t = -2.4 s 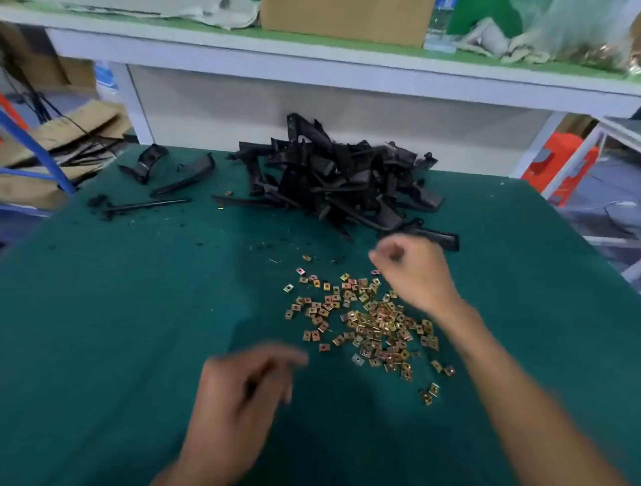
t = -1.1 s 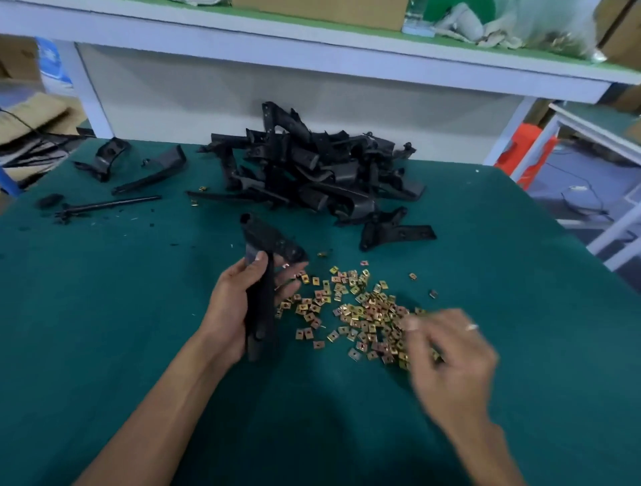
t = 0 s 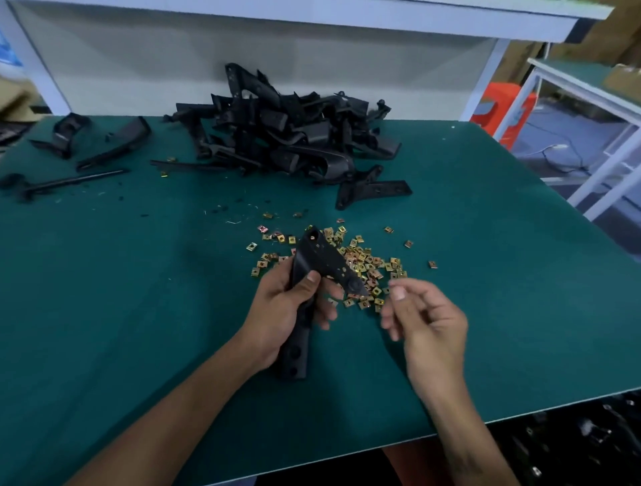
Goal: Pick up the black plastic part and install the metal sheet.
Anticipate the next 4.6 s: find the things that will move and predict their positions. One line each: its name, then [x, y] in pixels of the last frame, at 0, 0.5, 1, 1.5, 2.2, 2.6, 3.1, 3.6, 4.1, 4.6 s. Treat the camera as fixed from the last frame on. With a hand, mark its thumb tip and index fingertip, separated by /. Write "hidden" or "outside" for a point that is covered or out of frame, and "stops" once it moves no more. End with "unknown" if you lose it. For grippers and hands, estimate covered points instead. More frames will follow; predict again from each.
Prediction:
black L-shaped plastic part: [307, 286] [266, 256] [268, 256] [266, 257] [254, 259] [267, 261] [314, 283] [311, 282] stops
small brass metal clip: [391, 289] [305, 225] [310, 230] [307, 226] [284, 243] [304, 243] [355, 279] stops
small brass metal clip: hidden hidden hidden hidden hidden [401, 325] [400, 324] [394, 324] [339, 231] [337, 242]
left hand: [316, 271]/[327, 275] [277, 239]/[285, 246] [280, 239]/[279, 255] [278, 237]/[278, 253] [264, 241]/[268, 255] [280, 246]/[279, 262] [330, 273]/[322, 293] [328, 271]/[321, 292] [330, 271]/[322, 290] [327, 268]/[322, 285]
right hand: [392, 290]/[389, 289] [308, 230]/[304, 218] [315, 234]/[309, 220] [307, 237]/[312, 231] [287, 245]/[283, 238] [438, 308]/[435, 296] [399, 332]/[392, 314] [390, 327]/[393, 327] [342, 235]/[349, 226] [337, 242]/[341, 241]

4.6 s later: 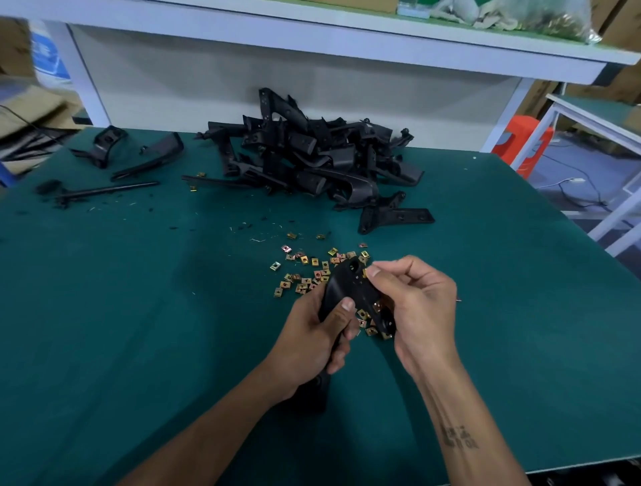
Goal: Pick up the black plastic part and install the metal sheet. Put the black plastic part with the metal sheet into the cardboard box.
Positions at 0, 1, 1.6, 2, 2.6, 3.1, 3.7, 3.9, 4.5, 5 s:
black L-shaped plastic part: [335, 306] [327, 300] [558, 346] hidden hidden hidden hidden hidden hidden hidden
black L-shaped plastic part: [392, 215] [392, 215] [392, 215] [392, 215] [392, 215] [406, 195] [333, 318] [368, 354] [332, 289] [278, 239]
small brass metal clip: [378, 307] [371, 295] outside hidden hidden hidden hidden hidden hidden hidden
small brass metal clip: [367, 271] [352, 267] [594, 296] hidden hidden hidden hidden hidden hidden hidden
left hand: [353, 296]/[346, 312] [344, 285]/[344, 303] [574, 370]/[565, 376] unknown
right hand: [365, 270]/[372, 271] [384, 271]/[352, 265] [569, 409]/[551, 394] [296, 455]/[307, 448] [506, 283]/[496, 270] [414, 190]/[415, 183] [435, 284]/[422, 304] [455, 301]/[463, 292] [462, 291]/[459, 291] [355, 280]/[338, 295]

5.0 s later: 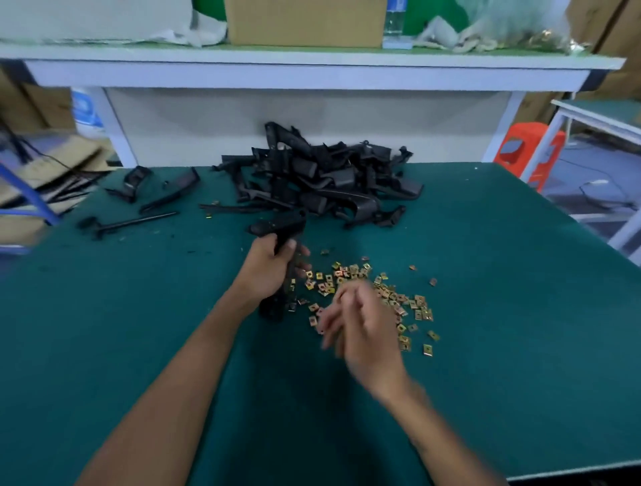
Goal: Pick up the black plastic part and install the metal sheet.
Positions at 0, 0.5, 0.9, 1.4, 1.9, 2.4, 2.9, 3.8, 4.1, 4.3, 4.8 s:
black L-shaped plastic part: [282, 256] [272, 263] [296, 255] [301, 258] [300, 267] stops
small brass metal clip: hidden hidden [320, 234] [327, 240] [328, 245] [329, 250] [328, 256] [326, 258] [323, 258] stops
left hand: [290, 241]/[297, 251] [276, 246]/[278, 272] [311, 260]/[307, 255] [316, 263]/[289, 255] [316, 272]/[284, 276] [316, 272]/[284, 279] [316, 274]/[286, 275] [320, 277]/[289, 273] [318, 275]/[288, 271] stops
right hand: [349, 287]/[334, 302] [320, 225]/[319, 216] [319, 237]/[319, 230] [325, 242]/[327, 237] [324, 248]/[325, 236] [331, 241]/[329, 237] [327, 248]/[331, 237] [323, 249]/[323, 248] [323, 245]/[322, 247] [325, 247]/[318, 247] [323, 247]/[320, 223]

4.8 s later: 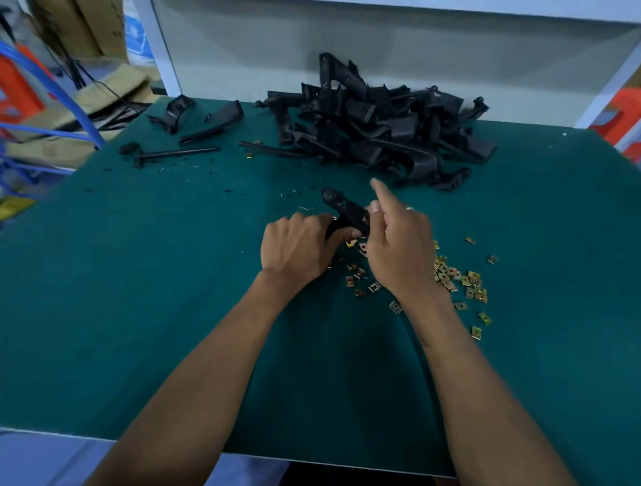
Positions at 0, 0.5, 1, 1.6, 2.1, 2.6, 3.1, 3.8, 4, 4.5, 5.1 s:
left hand: [359, 229]/[328, 227] [353, 222]/[323, 226] [356, 219]/[324, 234] [356, 222]/[327, 233] [369, 229]/[328, 232] [360, 224]/[326, 228] [362, 228]/[331, 227] [365, 232]/[331, 231] [366, 233]/[334, 232] [362, 227]/[333, 231] [357, 225]/[322, 239]
right hand: [376, 201]/[375, 173] [354, 222]/[365, 182] [356, 211]/[365, 194] [356, 213]/[367, 209] [378, 218]/[373, 219] [374, 208]/[381, 200] [370, 207]/[373, 206] [379, 207]/[379, 205] [378, 211]/[378, 211] [369, 212]/[357, 220] [386, 209]/[371, 208]

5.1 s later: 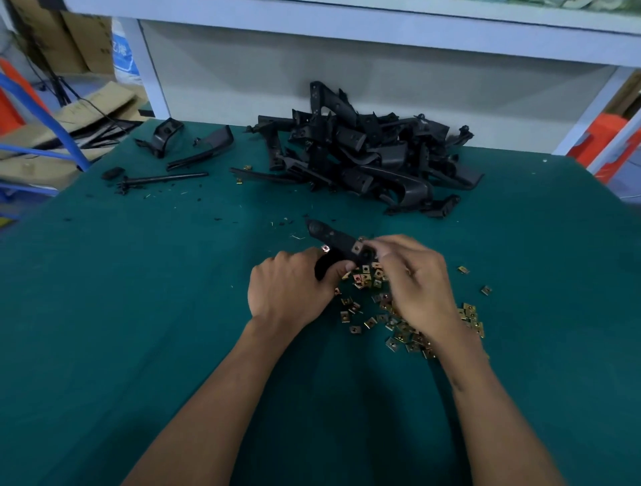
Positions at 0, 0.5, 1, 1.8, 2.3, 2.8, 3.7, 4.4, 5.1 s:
black L-shaped plastic part: [332, 253] [321, 240] [330, 247] [334, 240] [344, 259] [353, 258] [354, 262] [361, 267] [360, 266]
small brass metal clip: [358, 246] [342, 228] [353, 240] [322, 216] [336, 229] [370, 241] hidden hidden hidden
small brass metal clip: hidden [361, 275] [362, 277] [369, 257] [368, 257] [399, 232] [367, 244] [362, 245] [361, 245]
left hand: [352, 260]/[315, 272] [336, 246]/[305, 270] [343, 255]/[310, 270] [363, 258]/[324, 267] [336, 272]/[351, 260] [375, 281]/[337, 245] [345, 269]/[330, 276] [351, 277]/[336, 281] [353, 275]/[338, 280]
right hand: [382, 244]/[365, 242] [357, 278]/[354, 268] [357, 278]/[352, 275] [373, 265]/[377, 253] [367, 269]/[387, 259] [394, 243]/[408, 234] [365, 249]/[371, 240] [362, 246]/[366, 236] [363, 245]/[369, 242]

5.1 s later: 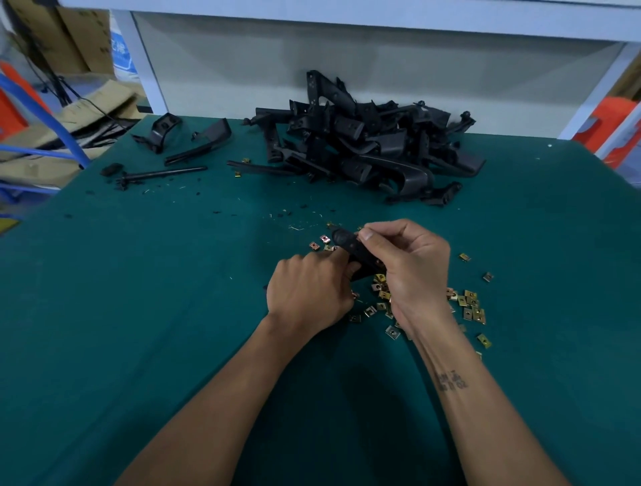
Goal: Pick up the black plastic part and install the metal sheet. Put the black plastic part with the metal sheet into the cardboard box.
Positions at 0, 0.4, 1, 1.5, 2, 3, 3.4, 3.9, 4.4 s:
black L-shaped plastic part: [359, 255] [357, 257] [357, 251] [477, 224] outside hidden hidden hidden hidden
black L-shaped plastic part: [404, 175] [404, 175] [404, 175] [404, 175] [404, 175] [404, 175] [404, 158] [421, 160] [414, 176]
small brass metal clip: hidden hidden hidden [474, 184] outside hidden hidden hidden hidden
small brass metal clip: [359, 233] [359, 236] [349, 236] [438, 197] outside hidden hidden hidden hidden
left hand: [351, 263]/[337, 269] [351, 262]/[337, 272] [349, 254]/[335, 264] [475, 238]/[475, 236] outside [375, 227]/[389, 227] [315, 210]/[333, 208] [315, 209]/[341, 208] [333, 201]/[368, 279]
right hand: [360, 232]/[366, 229] [368, 231]/[362, 231] [370, 236]/[351, 228] [450, 280]/[445, 277] outside [486, 250]/[472, 238] [391, 181]/[415, 174] [428, 177]/[430, 167] [398, 169]/[429, 158]

